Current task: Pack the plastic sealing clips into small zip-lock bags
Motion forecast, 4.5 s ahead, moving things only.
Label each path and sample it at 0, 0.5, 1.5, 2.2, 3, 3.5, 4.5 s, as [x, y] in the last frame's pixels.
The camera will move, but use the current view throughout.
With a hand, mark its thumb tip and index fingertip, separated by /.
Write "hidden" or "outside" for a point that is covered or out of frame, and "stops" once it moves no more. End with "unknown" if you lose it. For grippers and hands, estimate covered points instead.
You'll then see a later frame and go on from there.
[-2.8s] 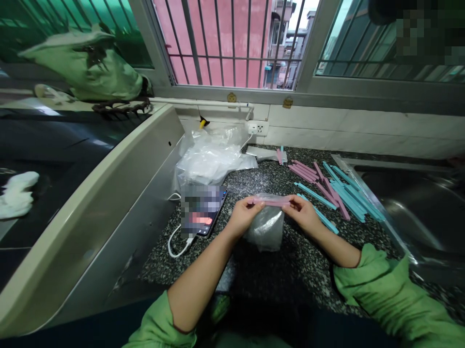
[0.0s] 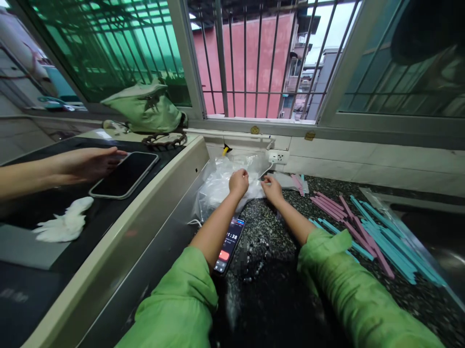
small clear zip-lock bag: [254, 187] [302, 226] [292, 258] [292, 262] [302, 248] [309, 256] [294, 263]
left hand: [246, 176]/[249, 177] [296, 217]/[296, 221] [284, 237]/[286, 241] [289, 241]/[289, 246] [294, 250]/[294, 257] [301, 258]/[293, 267] [289, 239]/[290, 248]
right hand: [263, 183]/[262, 178] [308, 216]/[303, 209] [306, 252]/[305, 254] [305, 255]/[305, 258] [316, 244]/[315, 247] [318, 243]/[317, 247] [297, 268]/[300, 273]

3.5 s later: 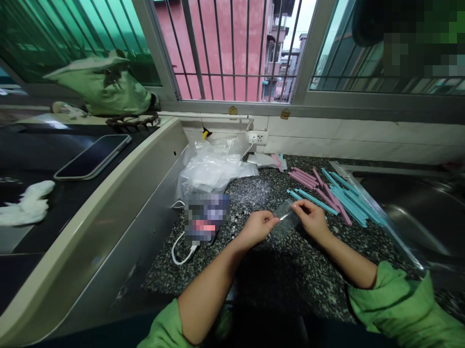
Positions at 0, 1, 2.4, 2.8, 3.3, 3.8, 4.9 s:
small clear zip-lock bag: [286, 217] [273, 223] [276, 229] [279, 226] [277, 219] [276, 223] [272, 222]
pink sealing clip: hidden hidden hidden hidden [303, 181] [301, 181] [276, 208]
left hand: [279, 219]/[272, 228] [267, 204]/[269, 212] [275, 212]/[274, 218] [278, 218]/[277, 224] [272, 214]/[272, 216] [271, 214]/[273, 215] [267, 212]/[271, 214]
right hand: [292, 205]/[292, 209] [275, 228]/[279, 232] [283, 216]/[283, 218] [286, 210]/[286, 213] [312, 183]/[312, 183] [303, 184]/[305, 185] [289, 216]/[286, 215]

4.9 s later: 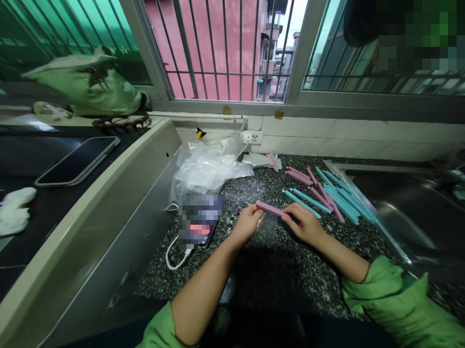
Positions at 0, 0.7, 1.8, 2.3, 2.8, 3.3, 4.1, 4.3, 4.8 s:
pink sealing clip: [271, 209] [271, 213] [272, 214] [271, 213] [273, 211] [272, 210] [285, 208] stops
left hand: [262, 213]/[266, 215] [259, 198]/[265, 217] [260, 201]/[263, 217] [260, 201]/[263, 216] [258, 200]/[262, 214] [255, 198]/[259, 214] [251, 196]/[257, 210] [250, 196]/[256, 210] [254, 197]/[259, 212]
right hand: [284, 217]/[281, 216] [284, 219]/[280, 218] [286, 219]/[280, 214] [286, 219]/[280, 214] [287, 217]/[282, 214] [291, 213]/[287, 210] [292, 210]/[291, 206] stops

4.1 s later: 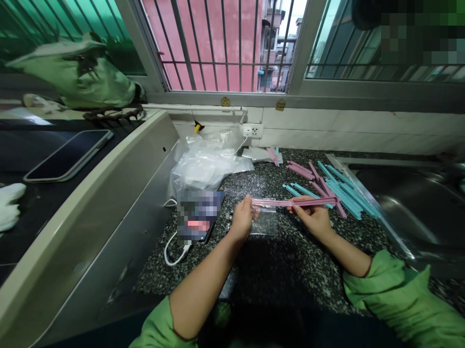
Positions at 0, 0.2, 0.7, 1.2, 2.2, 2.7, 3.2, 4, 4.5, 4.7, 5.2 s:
small clear zip-lock bag: [264, 220] [265, 221] [265, 221] [266, 215] [270, 216] [269, 215] [269, 216] stops
pink sealing clip: [285, 203] [287, 204] [287, 205] [286, 203] [284, 207] [283, 207] [277, 205] [273, 204] stops
left hand: [250, 191]/[256, 205] [250, 191]/[255, 204] [253, 192]/[258, 207] [260, 197]/[261, 202] [271, 205]/[267, 208] [267, 201]/[261, 213] [268, 202]/[261, 215] [276, 207]/[272, 211] [275, 209]/[270, 214] [275, 208]/[271, 208] [274, 207]/[269, 206]
right hand: [293, 204]/[292, 201] [293, 205]/[291, 201] [290, 207]/[291, 203] [292, 204]/[291, 203] [288, 210]/[288, 208] [288, 212]/[289, 205] [294, 210]/[294, 207] [291, 211]/[289, 208] stops

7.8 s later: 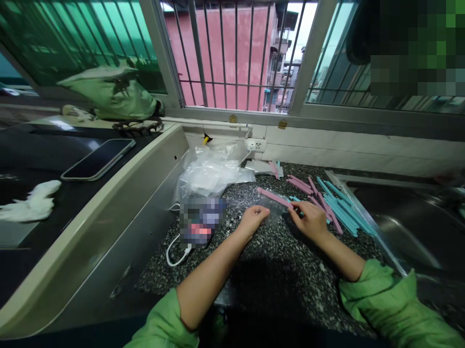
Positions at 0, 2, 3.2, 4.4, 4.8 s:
small clear zip-lock bag: [275, 210] [257, 167] stops
pink sealing clip: [275, 198] [268, 168] stops
small clear zip-lock bag: hidden [230, 174] [281, 220] [265, 233] [266, 234]
right hand: [290, 208]/[288, 206] [237, 176]/[236, 174] [287, 212]/[286, 216] [275, 223]/[276, 228] [274, 224]/[274, 229]

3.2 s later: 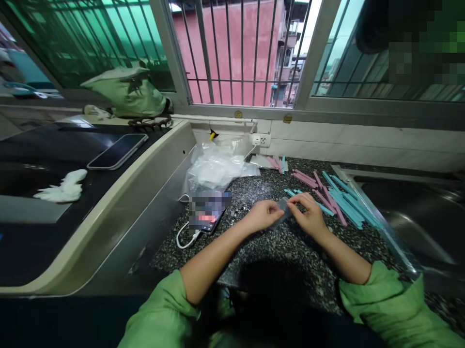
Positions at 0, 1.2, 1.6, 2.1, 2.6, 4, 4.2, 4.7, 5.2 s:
small clear zip-lock bag: [283, 210] [268, 222] [268, 223] [270, 226] [276, 207] [279, 219] [272, 229] [270, 222] [266, 215]
left hand: [282, 212]/[278, 218] [266, 207]/[264, 210] [266, 209]/[266, 211] [269, 211]/[269, 214] [268, 213]/[267, 216] [275, 223]/[269, 227] [272, 217]/[271, 222] [269, 210]/[268, 214] [261, 200]/[260, 206]
right hand: [289, 202]/[288, 206] [278, 213]/[278, 218] [277, 214]/[277, 219] [276, 215]/[277, 220] [287, 204]/[287, 208] [283, 207]/[283, 210] [278, 213]/[279, 216] [277, 212]/[279, 217] [270, 223]/[273, 227]

